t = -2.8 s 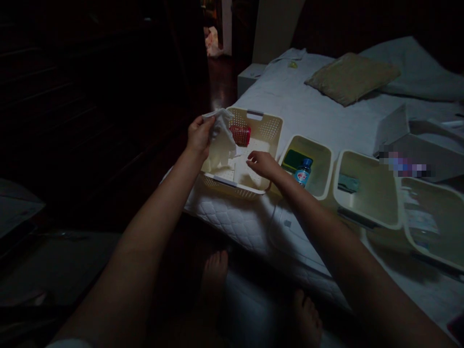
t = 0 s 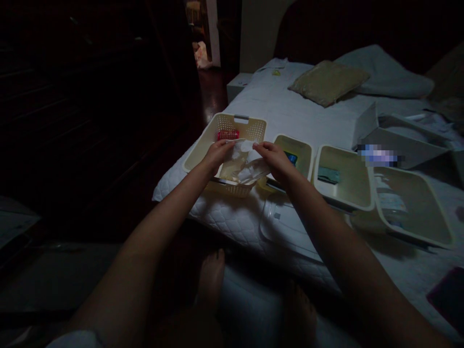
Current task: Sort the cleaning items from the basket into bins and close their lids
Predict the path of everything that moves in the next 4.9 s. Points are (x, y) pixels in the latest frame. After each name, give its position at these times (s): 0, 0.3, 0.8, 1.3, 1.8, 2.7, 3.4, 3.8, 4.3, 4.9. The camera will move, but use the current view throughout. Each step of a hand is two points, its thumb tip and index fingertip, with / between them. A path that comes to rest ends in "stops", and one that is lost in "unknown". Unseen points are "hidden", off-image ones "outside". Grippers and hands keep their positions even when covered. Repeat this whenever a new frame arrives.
white rubber glove: (231, 162) (240, 164) (237, 168) (236, 158) (233, 161) (213, 154) (234, 166) (237, 167) stops
white rubber glove: (252, 164) (254, 166) (249, 169) (247, 154) (254, 152) (256, 159) (242, 168) (243, 167) stops
left hand: (238, 142)/(238, 145) (256, 153)/(253, 150) (251, 153)/(244, 151) (239, 141)/(234, 140) (234, 146)/(231, 145) (204, 131)/(203, 135) (242, 156)/(240, 154) (239, 150)/(239, 151) (241, 152)/(244, 153) (239, 148)/(241, 146)
right hand: (252, 143)/(254, 151) (254, 147)/(254, 154) (250, 153)/(251, 155) (250, 162)/(252, 162) (267, 145)/(265, 147) (260, 139)/(260, 148) (245, 159)/(245, 161) (241, 162)/(241, 166) (245, 153)/(244, 158) (248, 156)/(250, 154)

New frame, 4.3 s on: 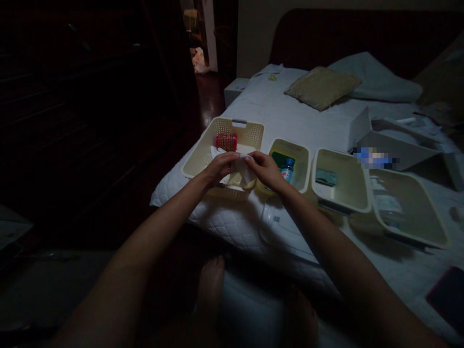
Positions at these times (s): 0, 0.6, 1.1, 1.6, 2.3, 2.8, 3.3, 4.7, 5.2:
white rubber glove: (238, 171) (237, 168) (240, 167) (243, 167) (248, 157) (243, 160) (242, 162) (244, 154) (245, 153)
white rubber glove: (244, 171) (243, 168) (246, 168) (248, 167) (250, 157) (245, 159) (245, 162) (247, 154) (247, 152)
left hand: (240, 156)/(243, 157) (238, 152)/(240, 151) (239, 154)/(242, 151) (242, 154)/(240, 151) (246, 154)/(240, 146) (241, 151)/(238, 144) (242, 155)/(239, 149) (249, 167)/(249, 156) (245, 159)/(243, 159)
right hand: (244, 157)/(243, 162) (247, 160)/(249, 158) (250, 163)/(257, 148) (254, 157)/(256, 159) (255, 141)/(258, 140) (250, 142)/(251, 140) (249, 147)/(251, 147) (252, 129)/(254, 133) (259, 124)/(260, 129)

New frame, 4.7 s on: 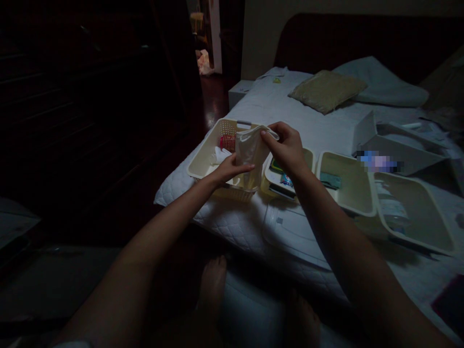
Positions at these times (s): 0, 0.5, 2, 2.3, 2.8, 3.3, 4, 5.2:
white rubber glove: (251, 155) (251, 154) (249, 163) (248, 165) (252, 164) (248, 163) (250, 163) (256, 165)
white rubber glove: (253, 155) (254, 154) (252, 163) (251, 165) (254, 164) (251, 162) (252, 163) (258, 165)
left hand: (255, 168)/(254, 157) (251, 160)/(249, 160) (251, 149)/(248, 150) (252, 149)/(249, 150) (249, 154)/(246, 154) (247, 146)/(242, 148) (245, 142)/(240, 142) (252, 151)/(254, 151)
right hand: (260, 131)/(261, 134) (267, 126)/(267, 131) (261, 146)/(264, 150) (264, 148)/(268, 146) (269, 147)/(265, 142) (265, 148)/(264, 148) (266, 145)/(266, 149) (267, 142)/(266, 136)

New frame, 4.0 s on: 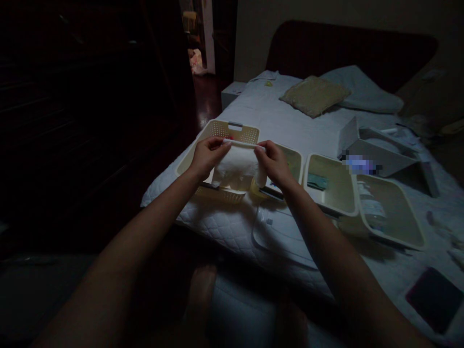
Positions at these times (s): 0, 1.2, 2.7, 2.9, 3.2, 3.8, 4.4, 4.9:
white rubber glove: (239, 165) (245, 167) (238, 176) (238, 177) (237, 175) (241, 172) stops
white rubber glove: (241, 165) (247, 167) (241, 176) (240, 177) (239, 175) (242, 172) stops
left hand: (234, 144)/(229, 144) (241, 154)/(243, 153) (226, 156)/(228, 159) (233, 162)/(231, 158) (228, 162)/(227, 155) (232, 162)/(232, 154) (234, 156)/(239, 159) (237, 167)/(239, 159)
right hand: (255, 148)/(255, 151) (256, 145)/(255, 139) (255, 172)/(252, 169) (257, 173)/(251, 170) (258, 160)/(252, 161) (251, 166)/(251, 165) (252, 164)/(253, 162) (253, 163)/(254, 163)

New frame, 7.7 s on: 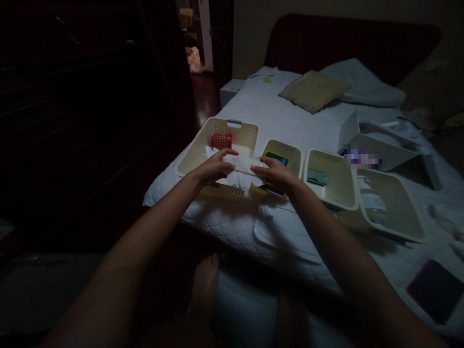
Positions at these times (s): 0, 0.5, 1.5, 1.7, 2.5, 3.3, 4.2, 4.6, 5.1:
left hand: (235, 168)/(238, 154) (238, 167)/(241, 162) (237, 163)/(237, 156) (236, 169)/(237, 156) (240, 174)/(242, 162) (245, 172)/(245, 166) (245, 168)/(243, 165) (244, 169)/(245, 161) (243, 156)/(245, 160)

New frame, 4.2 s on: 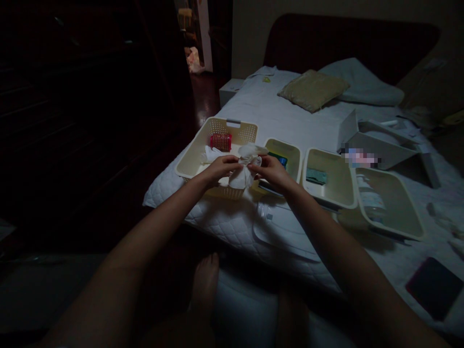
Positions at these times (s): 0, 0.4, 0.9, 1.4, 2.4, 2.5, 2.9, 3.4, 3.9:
white rubber glove: (246, 165) (244, 163) (247, 169) (248, 165) (275, 167) (278, 167) (281, 166) (267, 170) (261, 170)
white rubber glove: (246, 165) (246, 163) (249, 169) (249, 165) (276, 167) (278, 167) (282, 166) (267, 170) (261, 170)
left hand: (244, 167)/(242, 165) (243, 169)/(244, 161) (243, 155)/(245, 159) (245, 170)/(243, 161) (272, 167)/(268, 161) (274, 167)/(270, 161) (275, 171)/(275, 167) (274, 183)/(270, 185) (273, 185)/(271, 187)
right hand: (247, 166)/(247, 164) (249, 169)/(247, 162) (255, 165)/(249, 162) (260, 160)/(252, 155) (280, 159)/(278, 158) (281, 160)/(280, 159) (282, 162)/(283, 161) (271, 167)/(270, 165) (266, 171)/(264, 170)

